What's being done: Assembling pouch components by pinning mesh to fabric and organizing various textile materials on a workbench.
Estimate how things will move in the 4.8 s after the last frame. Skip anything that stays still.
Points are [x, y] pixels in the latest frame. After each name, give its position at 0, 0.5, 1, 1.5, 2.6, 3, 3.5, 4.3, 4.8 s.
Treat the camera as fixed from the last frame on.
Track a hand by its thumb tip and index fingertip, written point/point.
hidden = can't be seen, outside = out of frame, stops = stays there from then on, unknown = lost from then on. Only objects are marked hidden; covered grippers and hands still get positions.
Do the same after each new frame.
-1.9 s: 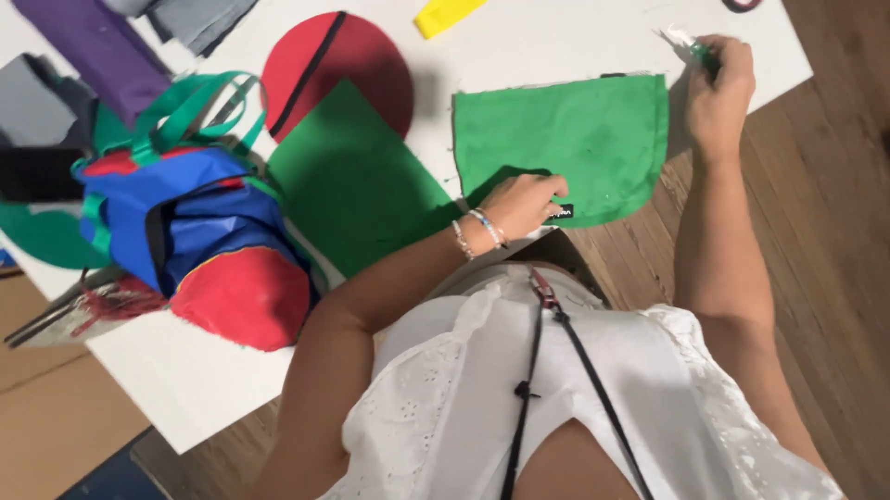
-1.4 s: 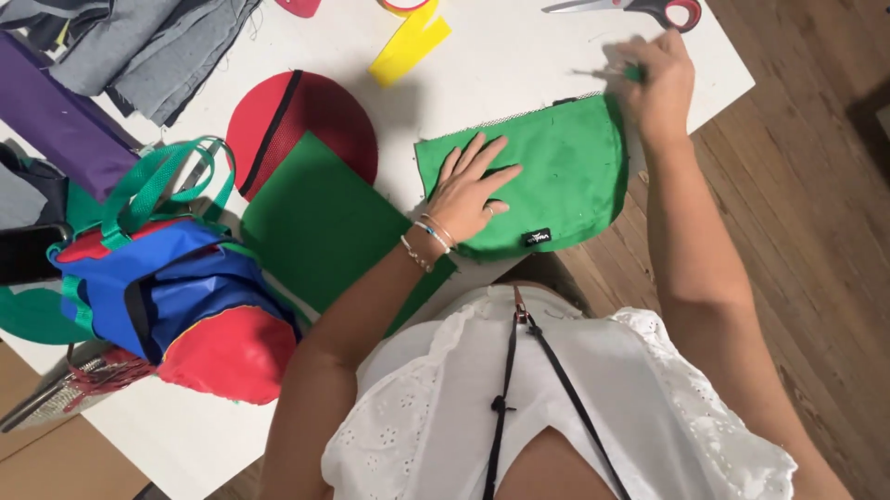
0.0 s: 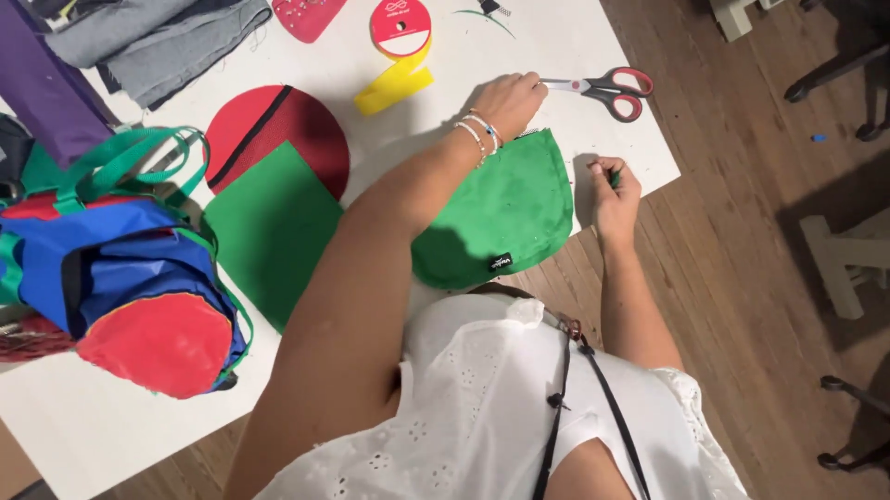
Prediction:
green seam ripper: [613, 178] [618, 164] [625, 168] [629, 169] [574, 121] stops
red spool of yellow ribbon: [400, 28] [400, 28] [400, 28] [400, 28] [421, 39] [493, 145] [467, 180] [484, 192] [469, 227]
left hand: [522, 96]/[532, 98] [520, 96]/[518, 101] [417, 60]/[422, 46] [291, 12]/[290, 17] [404, 68]/[447, 19] [492, 195]/[484, 116] [458, 213]/[467, 163] [482, 205]/[473, 159] [469, 229]/[473, 196]
right hand: [596, 164]/[591, 164] [604, 155]/[594, 155] [609, 156]/[603, 154] [616, 159]/[610, 156] [611, 174]/[621, 159] [486, 179]/[504, 122] [531, 201]/[535, 209] [496, 238]/[527, 194] [506, 235]/[516, 221]

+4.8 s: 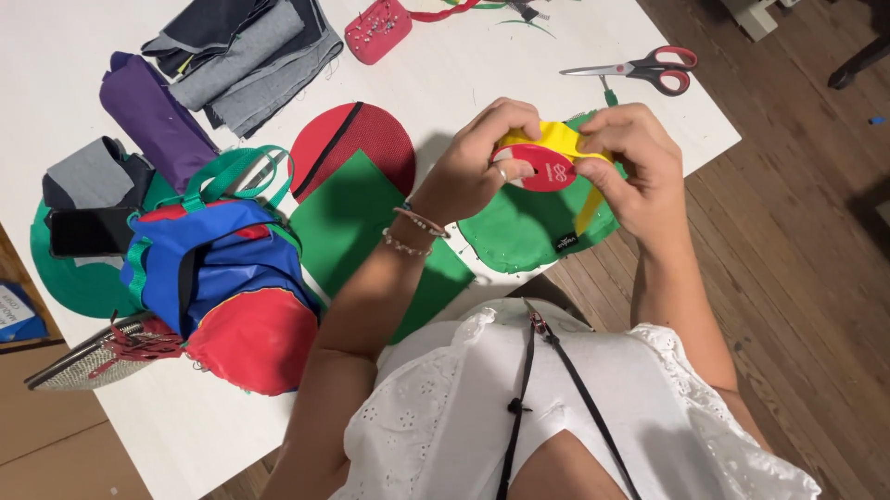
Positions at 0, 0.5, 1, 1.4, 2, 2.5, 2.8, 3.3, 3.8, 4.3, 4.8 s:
red spool of yellow ribbon: [537, 158] [539, 147] [533, 174] [534, 181] [358, 159] [341, 127] [359, 136] [435, 147] [467, 161] [462, 176] [417, 78]
left hand: [536, 163]/[537, 132] [525, 150]/[527, 113] [542, 185]/[542, 150] [531, 193]/[527, 149] [357, 173]/[345, 146] [334, 143]/[332, 119] [351, 147]/[353, 126] [418, 155]/[432, 143] [446, 172]/[462, 157] [452, 179]/[456, 156] [413, 78]/[398, 62]
right hand: [572, 158]/[580, 148] [582, 166]/[578, 148] [540, 186]/[553, 159] [548, 188]/[559, 161] [393, 48]/[381, 42] [377, 27]/[371, 32] [344, 39]/[354, 52] [430, 90]/[434, 112] [494, 113]/[470, 136] [469, 144]/[454, 142] [597, 190]/[593, 177]

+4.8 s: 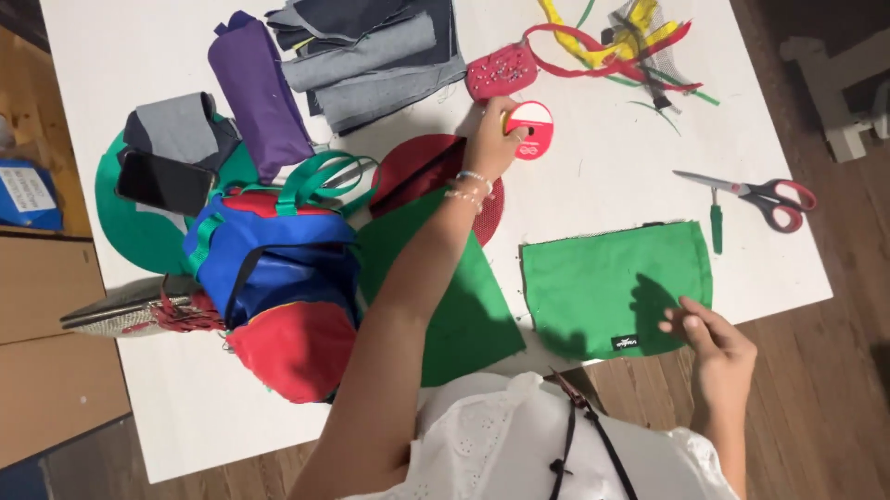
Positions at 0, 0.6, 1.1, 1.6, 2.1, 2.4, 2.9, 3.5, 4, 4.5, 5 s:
red spool of yellow ribbon: [526, 131] [520, 121] [520, 121] [520, 121] [520, 121] [524, 117] [496, 91] [451, 49] stops
pink magnetic pin holder: [501, 71] [501, 71] [501, 71] [501, 71] [501, 71] [501, 63] [472, 51] [425, 8] stops
pile of folded denim pieces: [369, 62] [366, 52] [315, 13] stops
purple zip pouch: [260, 94] [260, 94] [239, 70] [251, 91] stops
bunch of ribbon and mesh scraps: [623, 49] [623, 49] [623, 49] [623, 49] [623, 49] [623, 49] [623, 49] [619, 52] [613, 36] [594, 28] [594, 28]
left hand: [522, 131]/[514, 110] [404, 85]/[388, 57] [345, 64]/[347, 26] outside [531, 7]/outside [533, 127]/[533, 67] [521, 120]/[506, 53] [603, 70]/outside [628, 53]/[605, 10] [688, 140]/[685, 98] [629, 108]/[602, 76]
right hand: [685, 315]/[682, 298] [687, 309]/[683, 295] [675, 301]/[675, 287] [630, 301]/[642, 277] [634, 291]/[639, 273] [638, 292]/[642, 276] [645, 296]/[647, 278] [645, 293]/[647, 278] [642, 290]/[647, 276] [755, 283]/[746, 271] [742, 295]/[741, 267]

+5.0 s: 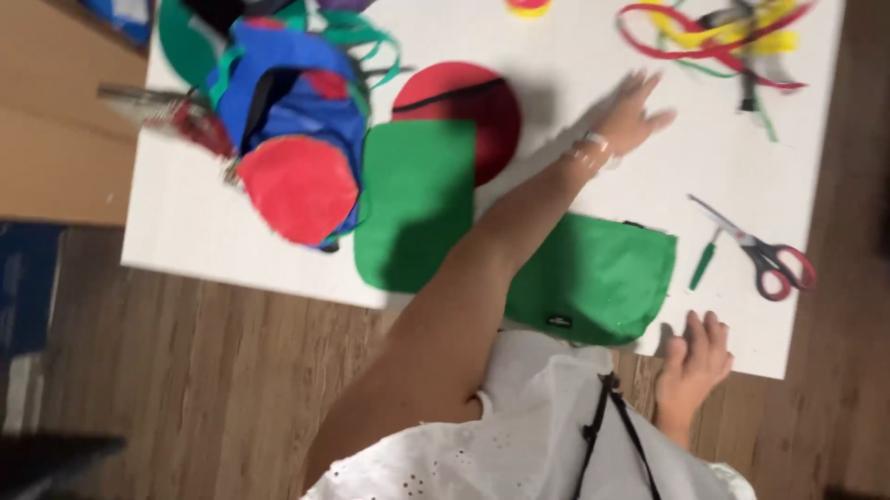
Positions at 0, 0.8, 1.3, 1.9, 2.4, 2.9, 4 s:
purple zip pouch: [345, 3] [345, 3] [345, 3] [345, 3] outside outside hidden
large roll of green webbing: [202, 35] [202, 35] [222, 15] outside outside outside hidden
black smartphone: [216, 10] [182, 0] outside outside outside outside hidden
left hand: [667, 119]/[657, 77] [324, 159]/[318, 140] [181, 75]/[182, 23] [241, 2]/outside outside outside unknown
right hand: [678, 336]/[694, 312] [505, 262]/[498, 242] [365, 218]/[368, 202] [373, 202]/[381, 191] [374, 218]/[387, 211] [382, 230]/[395, 225] [335, 202]/[347, 192]

